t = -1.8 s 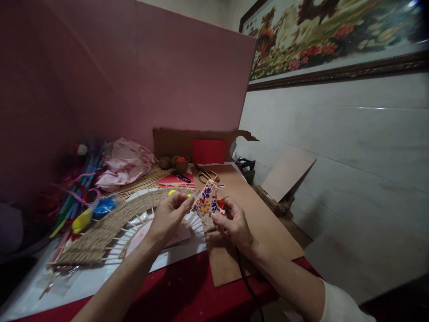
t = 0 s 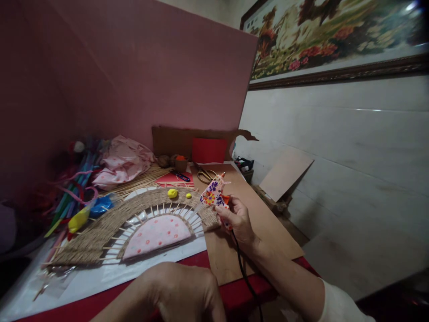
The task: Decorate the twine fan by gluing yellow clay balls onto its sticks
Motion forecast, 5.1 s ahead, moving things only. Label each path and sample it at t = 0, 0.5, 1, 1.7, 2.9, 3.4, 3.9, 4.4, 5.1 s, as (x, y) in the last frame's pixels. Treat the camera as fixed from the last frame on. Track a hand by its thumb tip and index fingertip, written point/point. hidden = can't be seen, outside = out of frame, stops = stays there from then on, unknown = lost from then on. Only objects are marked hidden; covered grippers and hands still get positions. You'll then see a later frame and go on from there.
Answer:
floral-patterned hot glue gun: (214, 193) (218, 191) (226, 188) (225, 188) (224, 189) (224, 188) (201, 206) (181, 212) (182, 215)
left hand: outside (190, 226)/(197, 230) (196, 224)/(198, 229) (205, 313)/outside (201, 221)/(201, 227) (200, 266)/(204, 272) (194, 204)/(195, 208) (180, 205)/(183, 211) (183, 205)/(178, 216)
right hand: (217, 205)/(221, 202) (220, 203)/(223, 200) (226, 198)/(229, 198) (226, 198)/(228, 198) (225, 198)/(226, 198) (226, 198)/(227, 198) (209, 219)/(210, 212) (180, 220)/(181, 215) (178, 227)/(181, 223)

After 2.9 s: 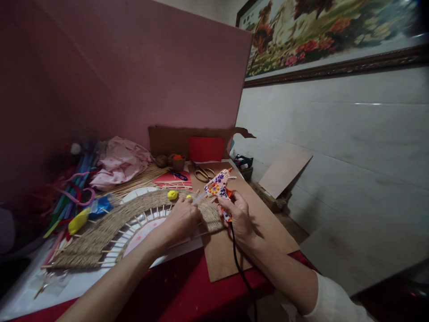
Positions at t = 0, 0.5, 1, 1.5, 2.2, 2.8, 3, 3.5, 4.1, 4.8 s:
floral-patterned hot glue gun: (219, 187) (219, 186) (196, 204) (175, 211) (177, 214) (177, 214) (177, 214) (176, 220) (177, 216) (189, 198)
left hand: (198, 219)/(198, 225) (195, 263)/(198, 268) (188, 202)/(189, 206) (174, 204)/(178, 210) (177, 204)/(173, 214) (173, 202)/(180, 210) (177, 204)/(180, 213) (178, 202)/(173, 220) (179, 203)/(178, 216) (154, 193)/(160, 200)
right hand: (220, 196)/(221, 196) (221, 196)/(222, 196) (203, 217)/(205, 210) (174, 219)/(176, 213) (172, 226)/(177, 221) (174, 224)/(176, 219) (173, 224)/(178, 220) (169, 233)/(177, 224) (170, 230)/(176, 219) (187, 210)/(192, 205)

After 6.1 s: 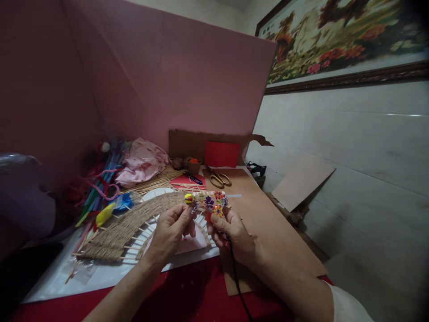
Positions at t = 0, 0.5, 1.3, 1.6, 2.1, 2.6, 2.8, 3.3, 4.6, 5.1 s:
left hand: (195, 206)/(193, 221) (194, 206)/(194, 222) (194, 206)/(196, 216) (195, 208)/(191, 226) (197, 209)/(198, 219) (199, 210)/(199, 212) (200, 211)/(198, 213) (197, 210)/(198, 218) (216, 294)/(225, 302) unknown
right hand: (212, 214)/(208, 214) (213, 211)/(211, 213) (209, 215)/(210, 210) (208, 216)/(209, 210) (208, 216)/(210, 212) (210, 215)/(211, 210) (211, 215)/(211, 211) (211, 214)/(213, 213) (218, 204)/(218, 220) (218, 204)/(218, 220)

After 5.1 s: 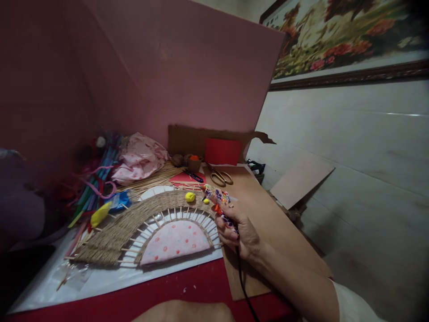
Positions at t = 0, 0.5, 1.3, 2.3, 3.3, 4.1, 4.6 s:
floral-patterned hot glue gun: (219, 199) (217, 199) (216, 202) (217, 200) (214, 202) (211, 206) (212, 206)
right hand: (222, 205)/(222, 222) (221, 207)/(219, 217) (216, 217)/(214, 214) (216, 216)/(217, 217) (215, 218)/(214, 219) (214, 217)/(215, 232) (215, 220)/(218, 235)

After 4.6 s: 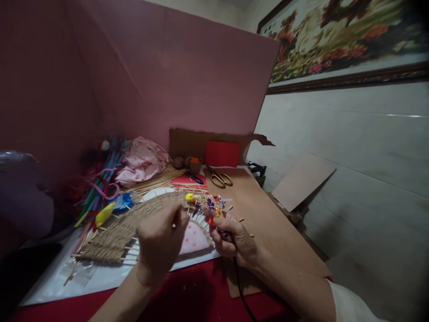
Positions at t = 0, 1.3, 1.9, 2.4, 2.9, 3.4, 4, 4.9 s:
floral-patterned hot glue gun: (211, 206) (215, 202) (213, 203) (213, 207) (221, 205) (209, 210) (215, 209) (210, 215)
left hand: (181, 212)/(185, 215) (200, 213)/(201, 220) (197, 214)/(196, 223) (189, 208)/(189, 221) outside (205, 213)/(202, 223) (180, 202)/(184, 210) (196, 214)/(199, 207)
right hand: (214, 219)/(217, 234) (219, 213)/(219, 226) (217, 217)/(219, 232) (221, 214)/(223, 237) (224, 206)/(225, 227) (215, 218)/(209, 232) (210, 225)/(210, 226) (204, 234)/(209, 235)

